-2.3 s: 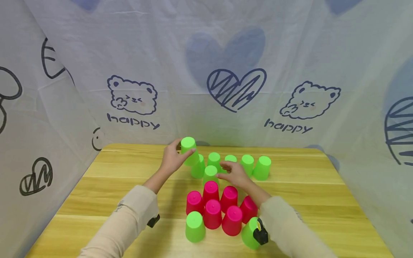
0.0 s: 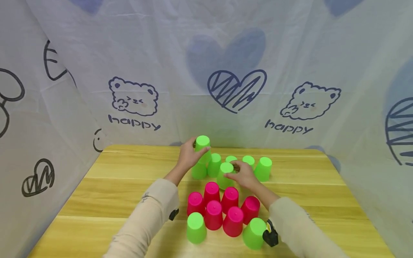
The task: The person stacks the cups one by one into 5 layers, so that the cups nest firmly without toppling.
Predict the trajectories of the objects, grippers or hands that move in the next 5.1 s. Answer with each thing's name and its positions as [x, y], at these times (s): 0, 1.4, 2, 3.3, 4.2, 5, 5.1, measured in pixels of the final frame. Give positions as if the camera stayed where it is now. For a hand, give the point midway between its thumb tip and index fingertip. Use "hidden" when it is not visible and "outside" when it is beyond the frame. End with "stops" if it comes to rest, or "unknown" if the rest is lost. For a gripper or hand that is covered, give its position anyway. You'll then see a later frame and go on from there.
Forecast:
green plastic cup: [225, 176] [238, 164] [243, 159] [257, 154] [259, 153] stops
left hand: [204, 142] [206, 142] [205, 142] [188, 153] [179, 172] [178, 187] [178, 188]
right hand: [224, 168] [238, 156] [244, 152] [256, 147] [259, 145] [264, 144] [265, 143]

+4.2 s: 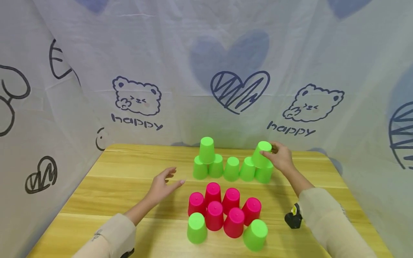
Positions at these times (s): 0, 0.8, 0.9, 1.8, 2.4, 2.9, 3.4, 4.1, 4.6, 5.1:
green plastic cup: [256, 235] [256, 235] [256, 235] [256, 235] [256, 235] [256, 235] [256, 234] [256, 234] [258, 232] [262, 228]
left hand: [180, 172] [179, 187] [179, 188] [184, 203] [190, 210] [193, 215] [195, 219] [197, 221] [195, 219] [194, 217]
right hand: [261, 147] [266, 145] [267, 145] [269, 166] [264, 187] [259, 212] [257, 222] [253, 226] [256, 224] [260, 219]

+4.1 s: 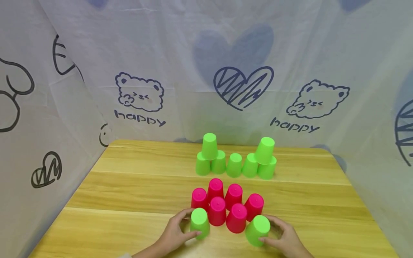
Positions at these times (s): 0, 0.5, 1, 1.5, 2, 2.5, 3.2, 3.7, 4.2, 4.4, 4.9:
green plastic cup: [199, 223] [198, 222] [198, 219] [198, 214] [201, 206] [204, 190] [209, 176] [214, 167] [217, 161] [220, 159] [225, 155]
green plastic cup: [258, 230] [260, 228] [264, 224] [268, 218] [269, 206] [267, 194] [260, 179] [252, 169] [250, 163] [249, 161] [247, 155]
left hand: [199, 216] [198, 215] [197, 212] [197, 208] [199, 201] [202, 186] [207, 172] [213, 163] [216, 157] [219, 156] [223, 152]
right hand: [256, 222] [258, 220] [262, 216] [266, 209] [268, 198] [266, 187] [259, 174] [252, 165] [248, 158] [248, 156] [246, 151]

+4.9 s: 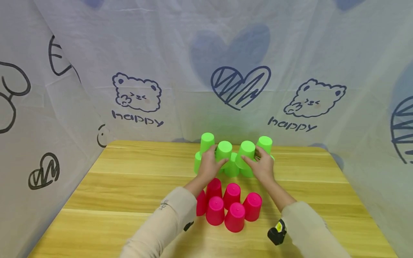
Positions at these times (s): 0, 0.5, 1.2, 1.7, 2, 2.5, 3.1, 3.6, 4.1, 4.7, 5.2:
green plastic cup: [223, 155] [225, 152] [226, 151] [225, 149] stops
left hand: [221, 151] [222, 150] [224, 148] [223, 147] [224, 149] [222, 147] [220, 146] [220, 149] [218, 156] [211, 169] [204, 183]
right hand: [244, 150] [242, 147] [243, 146] [244, 145] [245, 144] [244, 144] [246, 144] [247, 149] [247, 160] [249, 175] [250, 188]

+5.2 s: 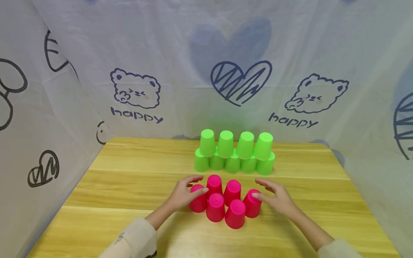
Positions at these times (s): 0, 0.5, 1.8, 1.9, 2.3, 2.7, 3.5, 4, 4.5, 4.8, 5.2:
pink plastic cup: [198, 199] [198, 199] [198, 198] [197, 197] [194, 192] [194, 186] [195, 174] [197, 166] [198, 157] [201, 151] [205, 142]
pink plastic cup: [252, 204] [252, 204] [253, 202] [253, 201] [256, 196] [261, 186] [259, 175] [256, 168] [252, 159] [249, 154] [245, 146]
left hand: [204, 180] [201, 187] [198, 194] [197, 193] [194, 188] [193, 182] [194, 171] [196, 164] [198, 156] [200, 151] [204, 143]
right hand: [251, 184] [251, 193] [250, 198] [250, 198] [255, 192] [258, 183] [257, 174] [254, 167] [250, 158] [248, 154] [243, 147]

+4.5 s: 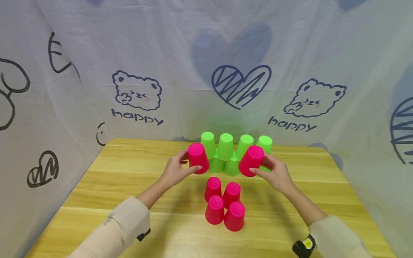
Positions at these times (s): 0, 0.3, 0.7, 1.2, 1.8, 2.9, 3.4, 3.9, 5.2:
pink plastic cup: [198, 158] [201, 153] [206, 144] [208, 137] [213, 131] [217, 127] stops
pink plastic cup: [252, 161] [249, 156] [245, 148] [239, 138] [241, 131] [240, 128] stops
left hand: [198, 158] [200, 153] [204, 145] [206, 137] [213, 131] [216, 128] [214, 126] [210, 125] [190, 157]
right hand: [249, 161] [248, 157] [243, 149] [238, 140] [238, 131] [239, 127] [240, 127] [243, 126] [244, 161]

